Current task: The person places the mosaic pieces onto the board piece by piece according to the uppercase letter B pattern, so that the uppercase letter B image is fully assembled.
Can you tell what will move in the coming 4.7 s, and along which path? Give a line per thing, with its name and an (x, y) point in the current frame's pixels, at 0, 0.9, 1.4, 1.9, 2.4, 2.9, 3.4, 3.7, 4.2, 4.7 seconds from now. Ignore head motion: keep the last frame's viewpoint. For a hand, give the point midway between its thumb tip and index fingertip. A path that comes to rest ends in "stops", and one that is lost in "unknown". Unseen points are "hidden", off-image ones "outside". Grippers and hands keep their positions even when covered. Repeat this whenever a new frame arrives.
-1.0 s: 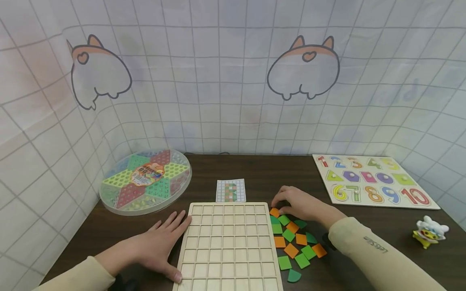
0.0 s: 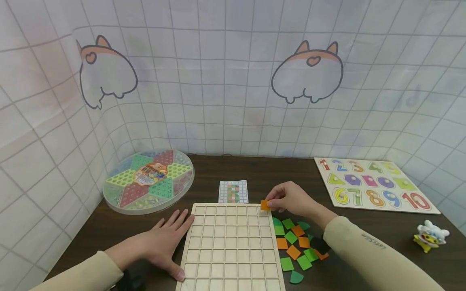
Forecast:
orange square tile: (266, 205) (221, 217) stops
light green square tile: (288, 224) (288, 224) (288, 224) (288, 224) (288, 224) (288, 224) (287, 219) (286, 217) (283, 210) (263, 205)
right hand: (265, 201) (223, 213) (222, 215) (222, 216) (247, 199) (279, 210) (283, 215) (282, 214) (281, 210) (262, 205)

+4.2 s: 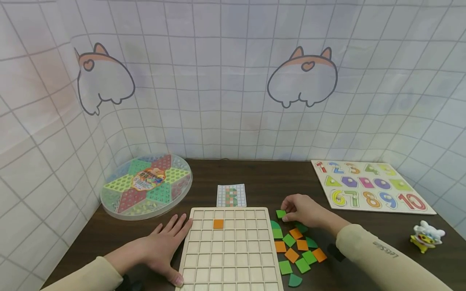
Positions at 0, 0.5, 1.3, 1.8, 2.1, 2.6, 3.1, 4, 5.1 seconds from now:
light green square tile: (281, 213) (261, 209) (231, 222) stops
dark green quarter-circle tile: (275, 225) (275, 225) (275, 225) (275, 225) (275, 225) (275, 225) (275, 225) (276, 217) (251, 218)
right hand: (279, 214) (260, 209) (232, 221) (230, 223) (230, 221) (232, 220) (264, 206) (273, 216) (250, 219)

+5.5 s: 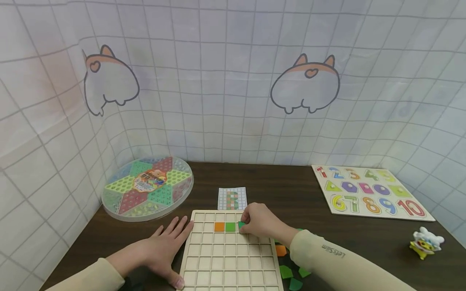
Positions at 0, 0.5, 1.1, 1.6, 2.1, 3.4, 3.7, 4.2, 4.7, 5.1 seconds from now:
light green square tile: (278, 238) (278, 238) (278, 238) (278, 238) (278, 238) (278, 223) (262, 227) (231, 234) (221, 236) (219, 238)
right hand: (240, 226) (239, 227) (243, 224) (260, 216) (273, 230) (274, 224) (258, 226) (230, 233) (220, 236) (218, 237)

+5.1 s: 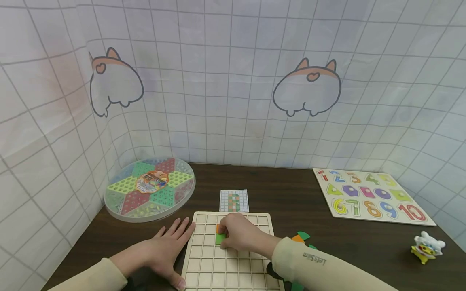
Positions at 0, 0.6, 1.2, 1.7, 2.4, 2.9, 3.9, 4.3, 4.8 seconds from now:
right hand: (220, 239) (219, 236) (221, 233) (226, 223) (254, 216) (284, 223) (293, 236) stops

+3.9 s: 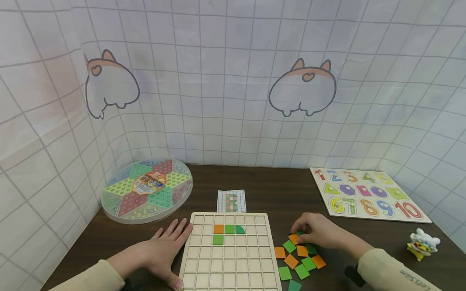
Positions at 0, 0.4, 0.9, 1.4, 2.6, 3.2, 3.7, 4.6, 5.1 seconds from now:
orange square tile: (294, 238) (294, 238) (294, 239) (294, 239) (287, 232) (241, 238) (220, 248) (217, 252) (216, 252)
right hand: (290, 235) (290, 235) (291, 236) (291, 236) (285, 230) (242, 237) (222, 248) (217, 249) (217, 249)

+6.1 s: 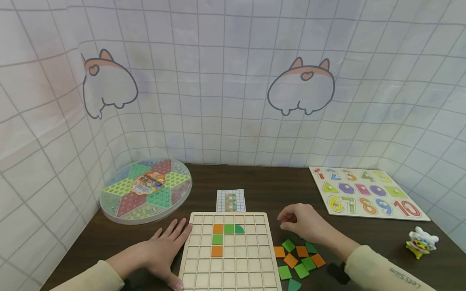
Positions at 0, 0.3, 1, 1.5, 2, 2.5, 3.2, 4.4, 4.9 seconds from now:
orange square tile: (301, 251) (301, 251) (301, 251) (302, 246) (300, 241) (272, 236) (242, 238) stops
right hand: (277, 222) (294, 221) (295, 248) (295, 244) (295, 240) (267, 234) (240, 238) (239, 236) (270, 222)

